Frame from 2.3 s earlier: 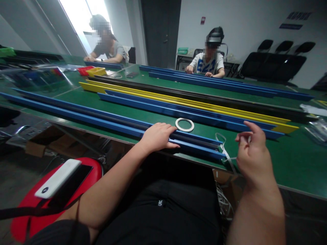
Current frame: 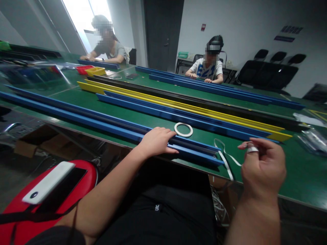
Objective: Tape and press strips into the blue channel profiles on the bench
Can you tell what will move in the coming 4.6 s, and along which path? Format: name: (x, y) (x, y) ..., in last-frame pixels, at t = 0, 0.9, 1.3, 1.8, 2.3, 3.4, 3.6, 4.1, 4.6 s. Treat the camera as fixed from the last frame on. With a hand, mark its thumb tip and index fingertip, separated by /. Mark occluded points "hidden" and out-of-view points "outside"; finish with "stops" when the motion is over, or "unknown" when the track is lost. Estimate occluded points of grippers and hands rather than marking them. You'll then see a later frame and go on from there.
white tape backing strip: (231, 158) (227, 155) (226, 158) (225, 158) (226, 159) (228, 159) (228, 158) (228, 165) (228, 164)
right hand: (250, 145)/(252, 139) (243, 145)/(244, 140) (244, 152)/(244, 135) (241, 142)/(242, 139) (245, 143)/(246, 136) unknown

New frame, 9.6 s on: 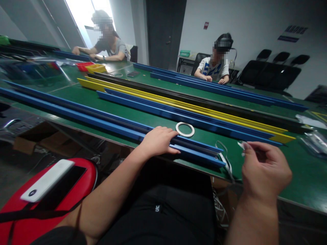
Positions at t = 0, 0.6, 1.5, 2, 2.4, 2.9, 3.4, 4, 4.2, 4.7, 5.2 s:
long blue channel profile with black strip: (119, 127) (119, 127) (119, 127) (119, 127) (119, 127) (119, 127) (119, 127) (119, 127) (119, 127) (117, 127) (112, 127)
white tape backing strip: (231, 167) (231, 167) (230, 170) (232, 170) (229, 162) (226, 147) hidden hidden hidden (264, 193) (264, 193)
right hand: (246, 146)/(249, 143) (243, 144)/(249, 146) (275, 149)/(283, 145) (279, 151)/(309, 149) (270, 146)/(264, 145) (224, 154)/(221, 153) unknown

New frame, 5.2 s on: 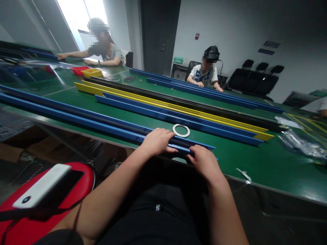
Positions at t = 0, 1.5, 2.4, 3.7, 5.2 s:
long blue channel profile with black strip: (115, 129) (107, 130) (112, 129) (136, 138) (132, 134)
left hand: (176, 151)/(175, 135) (174, 154)/(175, 137) (157, 147)/(157, 132) (181, 158)/(178, 144) (179, 151)/(175, 138)
right hand: (188, 155)/(190, 155) (194, 160)/(195, 155) (202, 161)/(206, 161) (184, 149)/(190, 151) (184, 142)/(188, 143)

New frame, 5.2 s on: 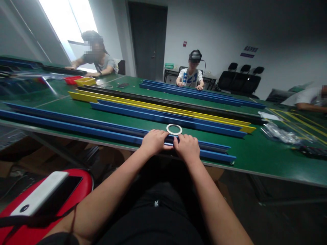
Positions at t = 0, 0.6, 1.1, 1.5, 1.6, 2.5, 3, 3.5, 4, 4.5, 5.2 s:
long blue channel profile with black strip: (128, 135) (127, 134) (134, 131) (138, 127) (140, 127) (135, 65) (191, 78) (219, 91) (211, 120) (207, 136) (205, 141)
left hand: (172, 146)/(168, 136) (171, 146)/(172, 137) (171, 147)/(170, 152) (145, 128)/(148, 127) (145, 128)/(147, 127) (128, 65)/(131, 61) (172, 64)/(174, 63) (205, 98)/(210, 91) (194, 124)/(202, 120) (193, 135)/(197, 132) (193, 138)/(190, 136)
right hand: (176, 138)/(180, 140) (173, 149)/(179, 137) (179, 146)/(183, 131) (186, 143)/(189, 129) (186, 143)/(189, 129) (165, 149)/(180, 131) (175, 132)/(191, 112) (218, 115)/(255, 86) (215, 126)/(223, 105) (207, 141)/(213, 128) (202, 147)/(210, 135)

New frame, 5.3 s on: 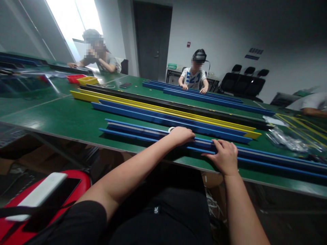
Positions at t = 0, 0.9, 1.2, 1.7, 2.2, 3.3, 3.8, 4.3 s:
long blue channel profile with black strip: (209, 147) (208, 152) (205, 153) (194, 151) (174, 148) (188, 150) (210, 157) (211, 161)
left hand: (195, 141)/(191, 140) (187, 154)/(188, 139) (184, 156)/(185, 140) (174, 154)/(176, 138) (151, 148)/(155, 133) (162, 149)/(162, 134) (188, 158)/(183, 141) (191, 162)/(185, 146)
right hand: (204, 153)/(213, 141) (205, 156)/(211, 144) (203, 158)/(209, 146) (193, 157)/(200, 145) (169, 153)/(179, 141) (191, 157)/(197, 143) (218, 164)/(221, 150) (220, 169)/(222, 155)

